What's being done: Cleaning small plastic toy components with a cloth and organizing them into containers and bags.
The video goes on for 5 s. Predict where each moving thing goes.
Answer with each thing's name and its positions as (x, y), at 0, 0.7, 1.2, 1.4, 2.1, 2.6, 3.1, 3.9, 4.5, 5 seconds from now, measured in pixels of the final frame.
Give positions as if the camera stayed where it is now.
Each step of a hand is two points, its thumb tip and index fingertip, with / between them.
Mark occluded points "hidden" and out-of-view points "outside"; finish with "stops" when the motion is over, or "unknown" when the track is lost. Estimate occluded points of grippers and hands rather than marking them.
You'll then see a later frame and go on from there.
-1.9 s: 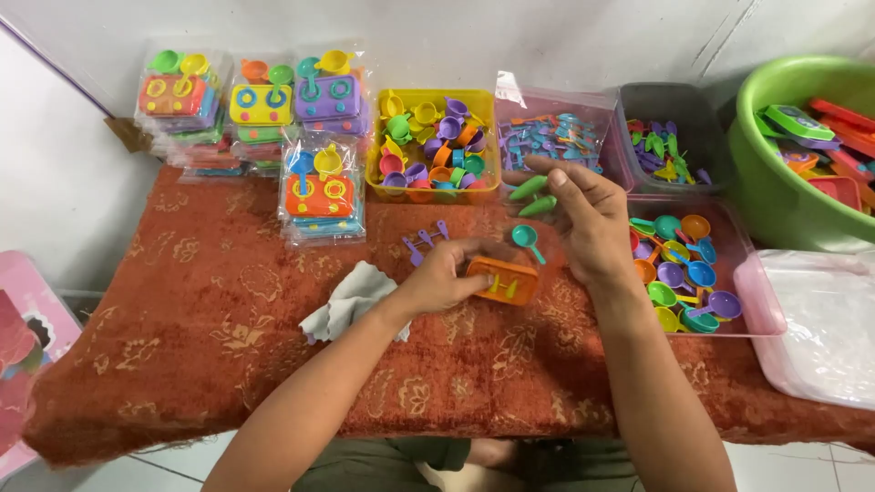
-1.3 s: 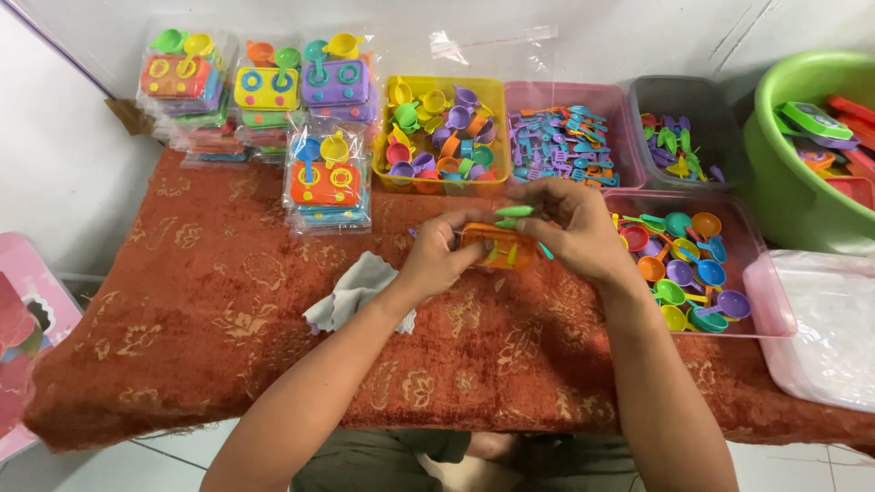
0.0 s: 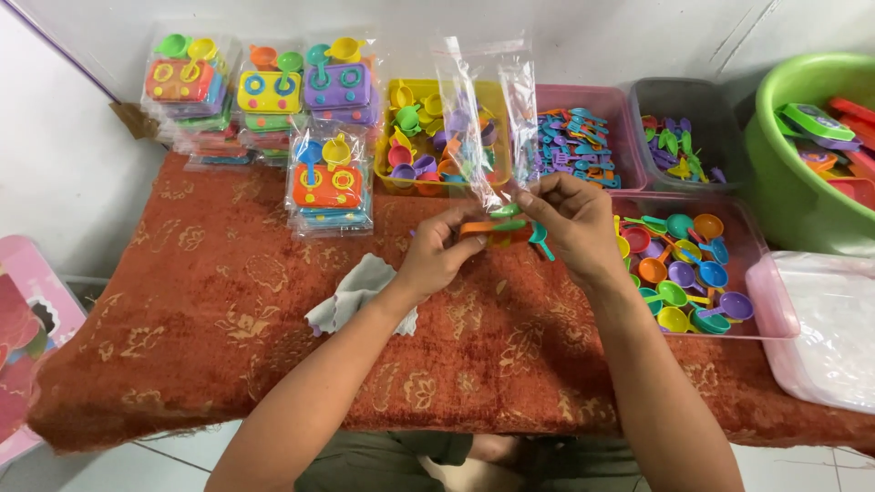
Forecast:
clear plastic bag: (489, 137) (488, 133) (491, 134) (498, 136) (462, 142) (475, 151) (489, 159) (493, 140) (485, 159) (497, 140)
pair of green toy vegetables: (507, 217) (504, 217) (501, 214) (502, 218) (493, 203) (496, 204) (496, 210) (498, 218) stops
left hand: (487, 240)/(491, 219) (488, 233)/(490, 224) (483, 223)/(492, 208) (481, 226)/(490, 215) (472, 216)/(481, 203) (475, 220)/(490, 208) (476, 224)/(483, 212) (484, 223)/(497, 207) (482, 232)/(491, 218) (477, 223)/(485, 218)
right hand: (519, 197)/(525, 194) (522, 193)/(522, 190) (516, 199)/(520, 190) (523, 199)/(525, 196) (507, 223)/(505, 211) (509, 221)/(508, 215) (497, 200)/(499, 208) (511, 202)/(517, 195) (519, 195)/(519, 194) (502, 205)/(509, 186)

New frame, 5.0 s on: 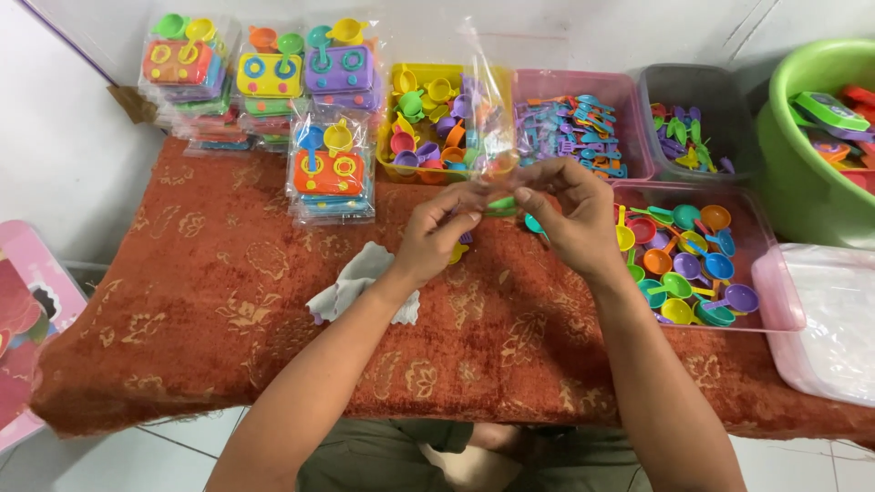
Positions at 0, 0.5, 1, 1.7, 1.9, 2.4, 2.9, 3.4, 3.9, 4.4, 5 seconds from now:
clear plastic bag: (503, 126) (494, 121) (477, 134) (513, 123) (513, 124) (505, 119) (485, 120) (483, 119) (491, 120) (469, 131) (471, 119)
left hand: (481, 212)/(490, 207) (477, 206)/(488, 192) (479, 210)/(489, 199) (487, 214)/(502, 196) (484, 215)/(494, 198) (493, 215)/(498, 185) (502, 227)/(489, 174) (505, 232)/(482, 175) (509, 234)/(498, 180) (500, 207)/(498, 185) (495, 209)/(500, 184)
right hand: (507, 193)/(515, 174) (506, 206)/(511, 186) (508, 210)/(512, 203) (513, 191)/(515, 183) (521, 191)/(525, 181) (517, 192)/(521, 180) (505, 196)/(510, 197) (508, 197)/(516, 193) (507, 200)/(512, 194) (499, 205)/(509, 188) (515, 190)/(515, 187)

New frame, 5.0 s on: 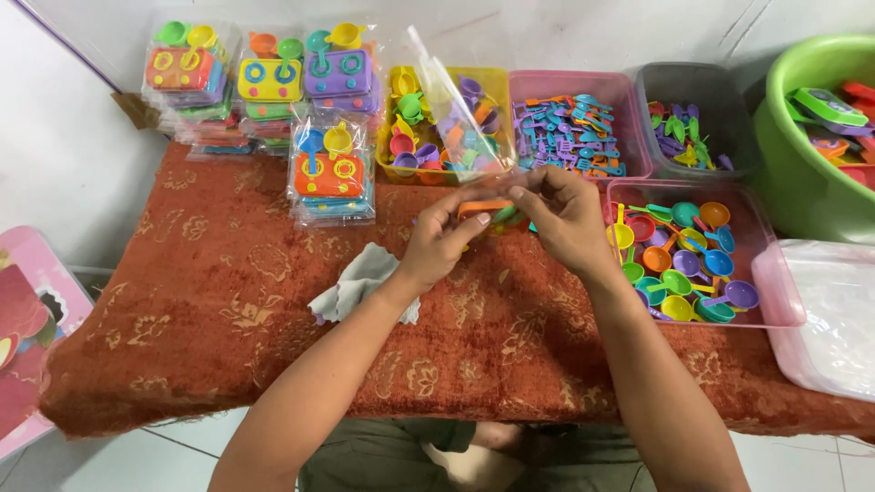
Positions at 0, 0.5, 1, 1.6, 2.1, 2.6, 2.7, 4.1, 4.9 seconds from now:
clear plastic bag: (468, 120) (476, 118) (499, 128) (461, 133) (448, 131) (443, 143) (430, 148) (374, 141) (466, 171)
orange toy stove: (488, 212) (486, 212) (489, 220) (486, 218) (478, 208) (456, 239) (445, 244) (422, 227) (462, 271)
pair of green toy vegetables: (503, 215) (496, 214) (493, 222) (489, 222) (485, 219) (453, 238) (443, 244) (419, 227) (459, 272)
purple toy utensils: hidden hidden hidden hidden hidden hidden hidden (480, 216) (538, 84)
left hand: (492, 208)/(497, 184) (488, 207)/(494, 204) (485, 231)/(499, 199) (472, 208)/(487, 203) (482, 211)/(481, 184) (453, 177)/(456, 163) (427, 165)/(440, 146) (383, 145)/(402, 129) (464, 195)/(482, 184)
right hand: (512, 189)/(512, 187) (508, 204)/(510, 188) (501, 210)/(507, 199) (497, 224)/(500, 210) (513, 184)/(514, 171) (481, 211)/(485, 203) (477, 219)/(473, 205) (469, 221)/(468, 204) (591, 62)/(602, 60)

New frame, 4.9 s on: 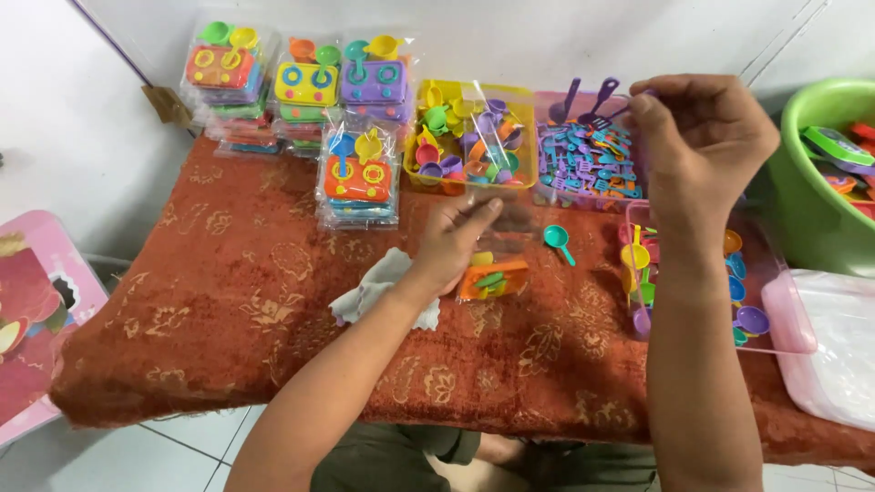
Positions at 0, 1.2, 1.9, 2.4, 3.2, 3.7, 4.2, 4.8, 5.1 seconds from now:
clear plastic bag: (503, 184) (538, 185) (524, 192) (520, 188) (535, 185) (536, 194) (520, 190) (541, 145) (532, 144)
orange toy stove: (492, 280) (522, 261) (516, 261) (513, 266) (512, 272) (513, 272) (507, 268) (514, 232) (516, 240)
pair of green toy vegetables: (489, 282) (521, 267) (515, 267) (509, 270) (508, 278) (509, 278) (505, 271) (513, 236) (516, 247)
purple toy utensils: (591, 107) (563, 116) (527, 156) (524, 152) (565, 116) (553, 158) (514, 169) (545, 131) (521, 206)
left hand: (500, 207)/(517, 197) (537, 207)/(555, 180) (522, 200)/(542, 185) (508, 200)/(530, 185) (513, 200)/(544, 175) (510, 200)/(542, 171) (492, 179)/(512, 151) (515, 238)/(525, 184) (517, 242)/(525, 211)
right hand: (638, 90)/(649, 89) (605, 87)/(613, 78) (561, 136)/(563, 125) (571, 95)/(589, 49) (597, 77)/(596, 80) (567, 114)/(569, 125) (543, 158)/(532, 123) (568, 106)/(549, 110) (569, 136)/(562, 111)

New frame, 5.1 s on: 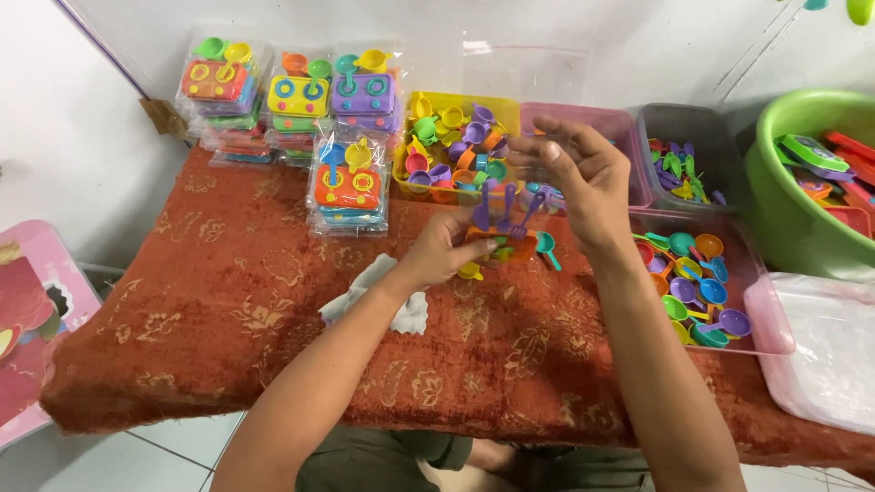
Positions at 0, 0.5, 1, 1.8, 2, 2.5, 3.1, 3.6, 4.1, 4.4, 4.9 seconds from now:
clear plastic bag: (514, 150) (513, 143) (520, 147) (545, 159) (546, 158) (525, 141) (501, 158) (420, 153) (469, 155) (488, 170) (510, 199)
orange toy stove: (500, 243) (501, 243) (507, 243) (512, 246) (512, 242) (507, 235) (501, 251) (443, 211) (471, 231) (478, 247) (493, 275)
purple toy utensils: (505, 210) (504, 206) (519, 217) (522, 226) (512, 242) (505, 236) hidden hidden hidden hidden (491, 260)
teal toy pan: (545, 246) (545, 246) (545, 246) (545, 246) (545, 246) (545, 246) (545, 246) (545, 246) (525, 257) (524, 260) (557, 167)
left hand: (501, 245)/(509, 216) (503, 241)/(509, 218) (495, 242)/(510, 222) (492, 245)/(511, 227) (499, 240)/(525, 209) (510, 247)/(507, 185) (489, 216)/(483, 173) (396, 167)/(414, 155) (448, 186)/(445, 156) (474, 189)/(490, 177) (460, 178)/(509, 188)
right hand: (545, 142)/(538, 118) (532, 196)/(532, 194) (522, 206)/(527, 195) (509, 209)/(517, 190) (523, 201)/(524, 180) (536, 195)/(533, 188) (534, 201)/(499, 195) (468, 264)/(465, 244) (535, 246)/(535, 243) (540, 249)/(536, 245) (576, 159)/(563, 156)

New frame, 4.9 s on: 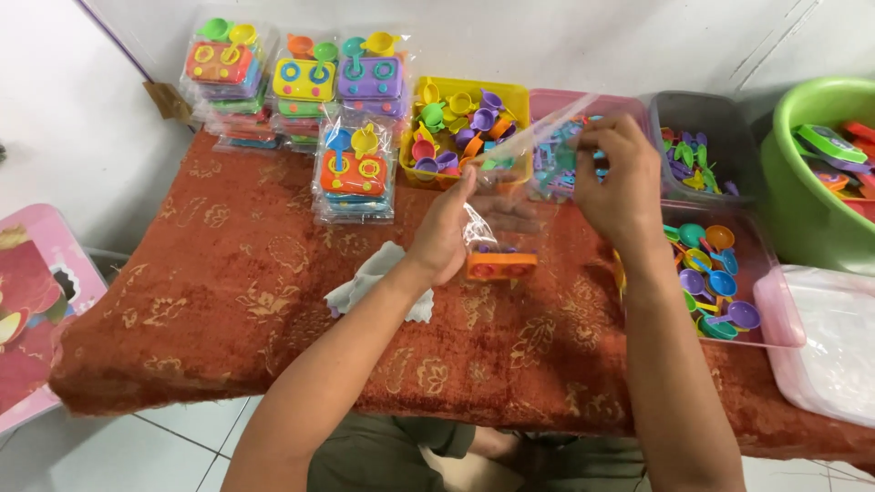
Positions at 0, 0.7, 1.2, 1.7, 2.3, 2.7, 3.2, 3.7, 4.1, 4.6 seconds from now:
clear plastic bag: (520, 189) (525, 192) (540, 185) (534, 182) (532, 188) (530, 188) (530, 191) (515, 183) (556, 161) (545, 158)
orange toy stove: (500, 265) (505, 269) (512, 261) (509, 259) (506, 259) (505, 260) (507, 259) (495, 256) (515, 231) (513, 239)
purple toy utensils: (499, 250) (499, 255) (509, 250) hidden hidden hidden hidden hidden (508, 216) hidden
teal toy pan: (569, 156) (630, 63) (601, 77) (651, 54) (590, 99) (584, 96) (543, 153) (523, 155) (565, 134) (529, 209)
left hand: (469, 166)/(518, 177) (491, 187)/(532, 190) (527, 194)/(550, 181) (529, 180)/(549, 174) (527, 180)/(547, 172) (525, 182)/(547, 176) (521, 177)/(538, 194) (523, 166)/(530, 142) (529, 243)/(514, 160) (512, 226)/(521, 195)
right hand: (588, 148)/(574, 145) (652, 62)/(639, 51) (585, 115)/(593, 76) (648, 64)/(646, 47) (556, 127)/(576, 101) (560, 121)/(576, 97) (554, 153)/(560, 129) (522, 171)/(529, 145) (557, 130)/(566, 129) (552, 160)/(561, 120)

